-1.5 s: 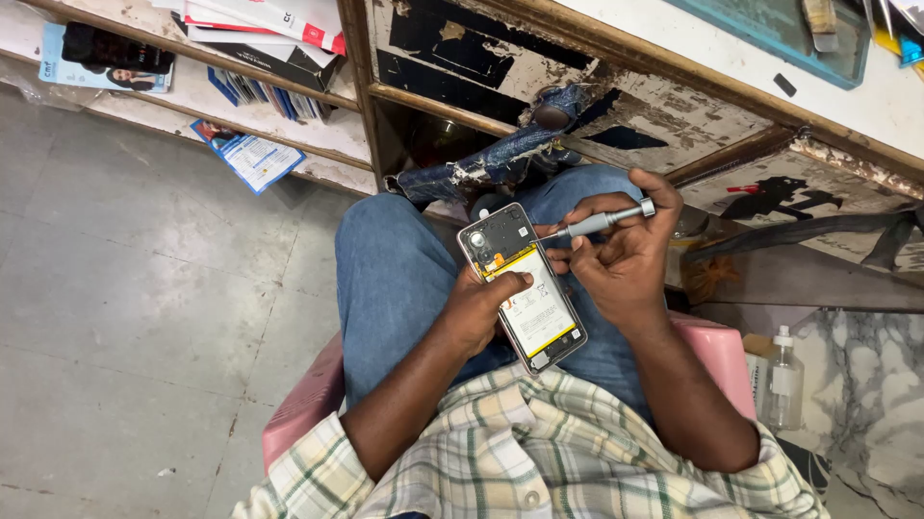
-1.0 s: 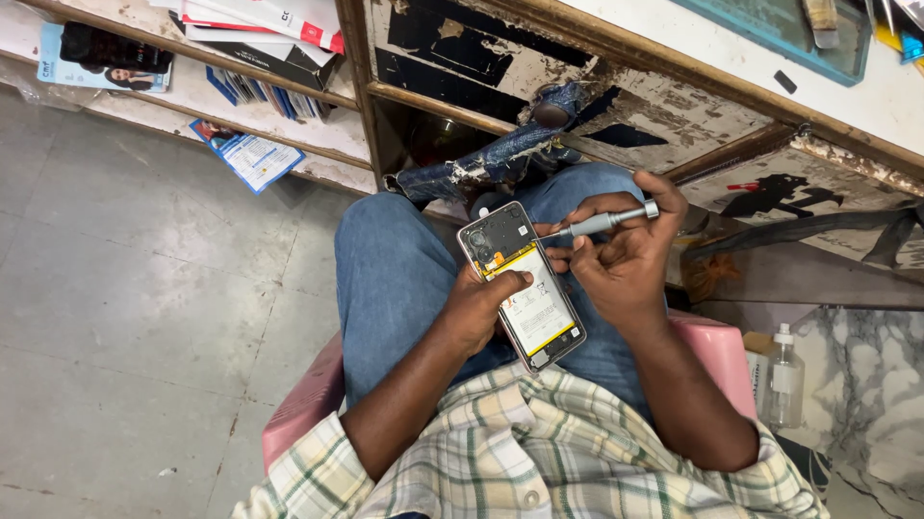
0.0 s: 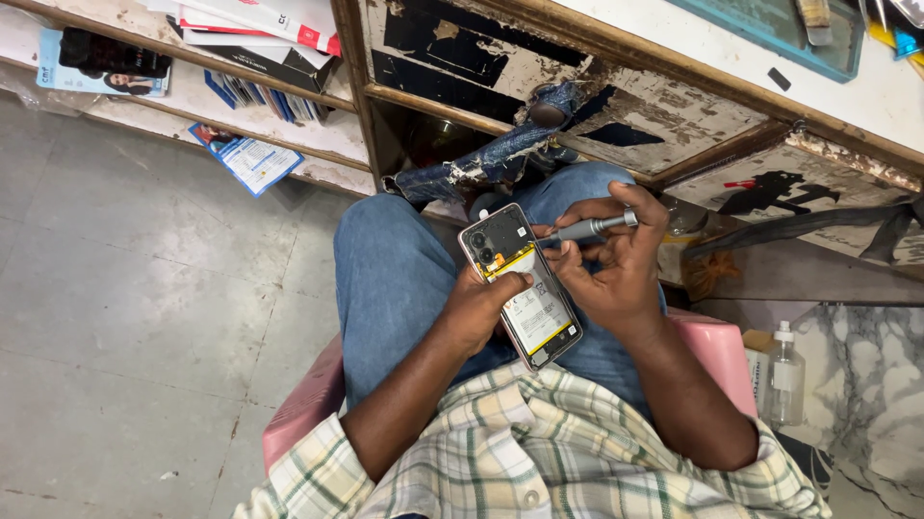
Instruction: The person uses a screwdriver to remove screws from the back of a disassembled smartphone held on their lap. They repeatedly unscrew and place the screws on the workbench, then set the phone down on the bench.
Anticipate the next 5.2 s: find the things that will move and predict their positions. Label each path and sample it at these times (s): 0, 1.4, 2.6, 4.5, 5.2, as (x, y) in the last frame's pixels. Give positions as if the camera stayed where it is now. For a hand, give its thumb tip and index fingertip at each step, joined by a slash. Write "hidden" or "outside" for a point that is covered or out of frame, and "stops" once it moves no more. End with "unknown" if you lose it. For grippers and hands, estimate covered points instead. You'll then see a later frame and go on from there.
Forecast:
smartphone with exposed battery: (521, 287) (528, 288) (527, 289) (544, 283) (545, 284)
left hand: (528, 281)/(537, 258) (533, 283)/(547, 237) (532, 280)/(536, 253) (546, 275)/(565, 225) (548, 278)/(567, 228)
right hand: (562, 243)/(612, 185) (559, 246)/(593, 187) (569, 251)/(584, 195) unknown

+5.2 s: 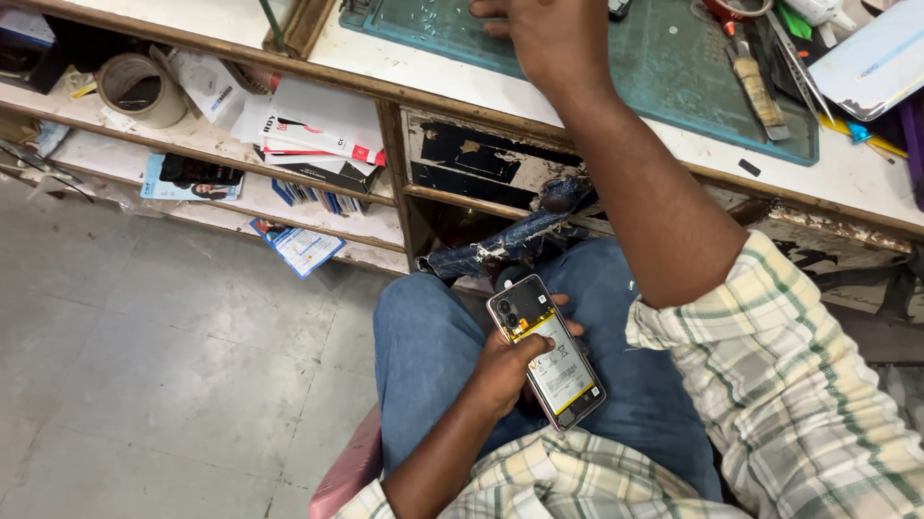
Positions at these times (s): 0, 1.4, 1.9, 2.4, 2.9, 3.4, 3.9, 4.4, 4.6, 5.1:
grey precision screwdriver: hidden (487, 15) (512, 3) (630, 154) (556, 290) (544, 306) stops
left hand: (548, 346)/(563, 299) (549, 347)/(567, 304) (549, 348)/(566, 305) (532, 346)/(547, 293) (543, 357)/(545, 335) (545, 360)/(550, 339) (547, 361)/(552, 338) stops
right hand: outside outside/(478, 10) outside (606, 164)/(667, 84) (542, 310)/(572, 235) (526, 323)/(559, 252) (524, 322)/(556, 248) stops

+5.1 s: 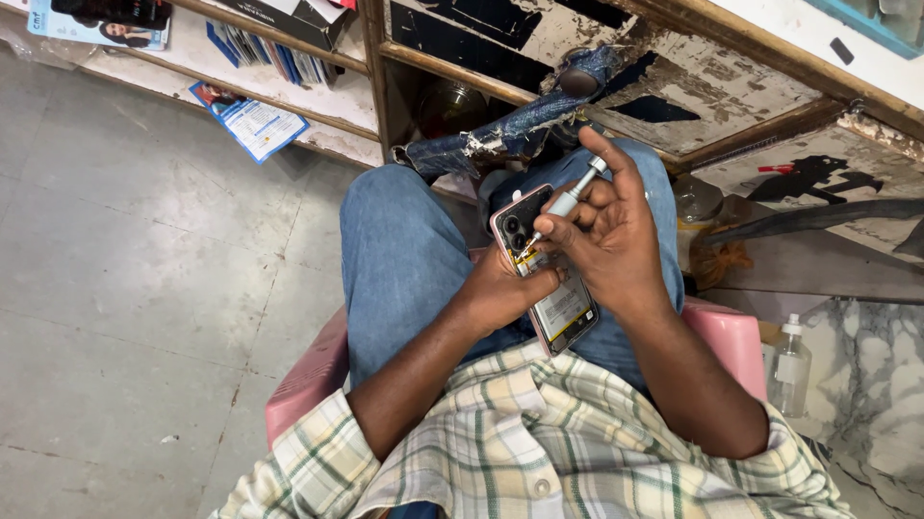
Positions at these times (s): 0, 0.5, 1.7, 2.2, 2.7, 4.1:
grey precision screwdriver: (564, 205) (565, 204) (580, 218) (560, 248) (550, 244) (557, 237)
left hand: (556, 275)/(564, 242) (552, 272)/(562, 246) (549, 269)/(566, 256) (548, 273)/(567, 242) (544, 261)/(558, 219) (543, 258)/(557, 230)
right hand: (542, 221)/(589, 132) (540, 216)/(590, 132) (555, 240)/(626, 153) (542, 266)/(582, 211) (547, 256)/(571, 204) (537, 254)/(569, 189)

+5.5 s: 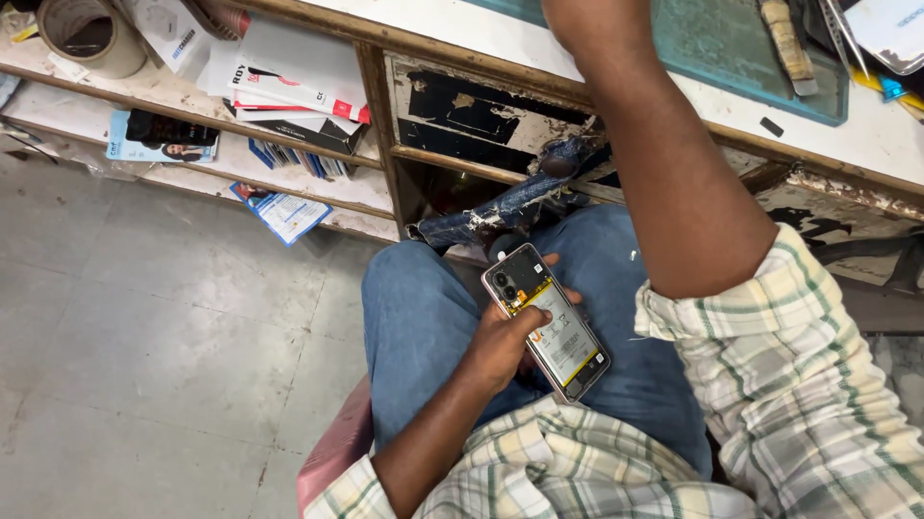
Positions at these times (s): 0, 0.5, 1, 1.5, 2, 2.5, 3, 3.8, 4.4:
smartphone with exposed battery: (546, 323) (546, 326) (541, 337) stops
grey precision screwdriver: hidden (567, 26) (586, 258) (577, 272) (574, 275) (552, 301) (557, 291) (556, 293) (564, 291)
left hand: (542, 317)/(553, 260) (544, 320)/(555, 259) (539, 335)/(553, 309) (537, 334)/(545, 315) (539, 334)/(547, 317) (527, 328)/(541, 309) (529, 328)/(539, 313) (535, 329)/(543, 313) (537, 332)/(544, 315)

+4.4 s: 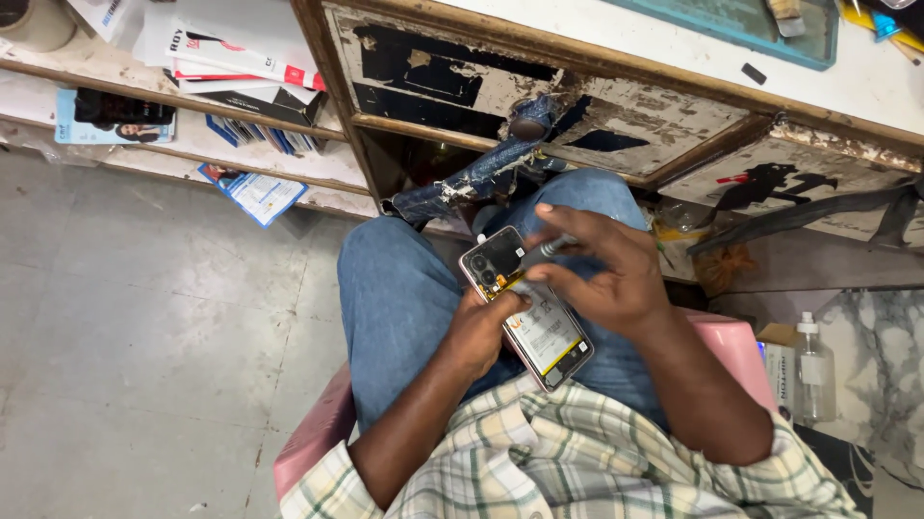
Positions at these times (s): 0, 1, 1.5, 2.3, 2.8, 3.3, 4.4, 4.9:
smartphone with exposed battery: (525, 308) (519, 285) (520, 282) (522, 296) (521, 311) stops
grey precision screwdriver: (544, 252) hidden hidden (584, 159) (574, 189) (572, 194) stops
left hand: (524, 299)/(531, 281) (514, 279)/(521, 215) (516, 278)/(523, 213) (518, 294)/(535, 223) (515, 310)/(540, 245) (516, 309)/(544, 265) (521, 308)/(540, 253) (525, 306)/(542, 267)

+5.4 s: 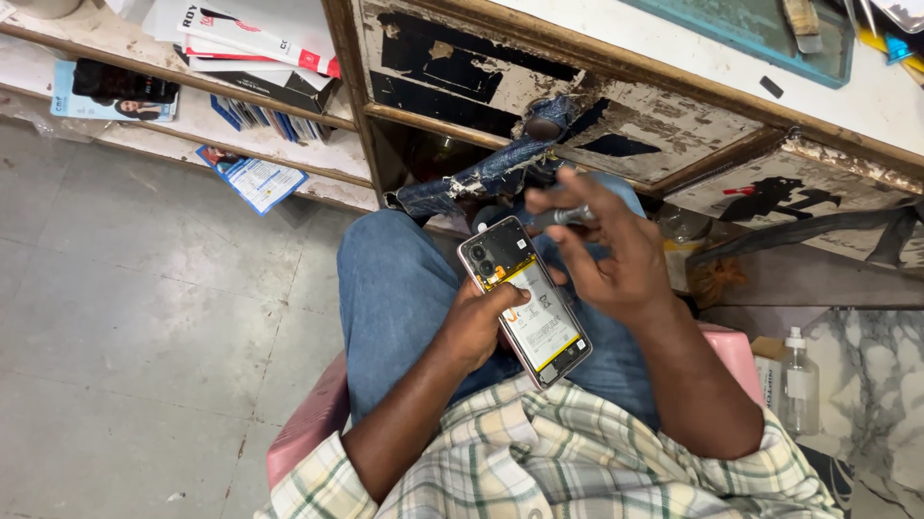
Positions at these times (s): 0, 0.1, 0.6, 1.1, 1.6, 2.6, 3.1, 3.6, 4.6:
smartphone with exposed battery: (524, 303) (523, 305) (527, 307) (527, 306) (528, 307) (539, 299) (539, 297) (532, 300) (538, 317)
grey precision screwdriver: (560, 218) (567, 219) (571, 212) (563, 220) (554, 218) outside hidden hidden (540, 217)
left hand: (523, 298)/(542, 263) (522, 299)/(541, 255) (528, 303)/(551, 264) (527, 300)/(546, 260) (529, 298)/(547, 267) (536, 293)/(552, 226) (534, 289)/(548, 226) (529, 291)/(545, 226) (535, 308)/(558, 285)
right hand: (549, 229)/(570, 168) (549, 229)/(572, 168) (552, 224)/(572, 164) (549, 232)/(565, 168) (546, 235)/(555, 176) outside unknown

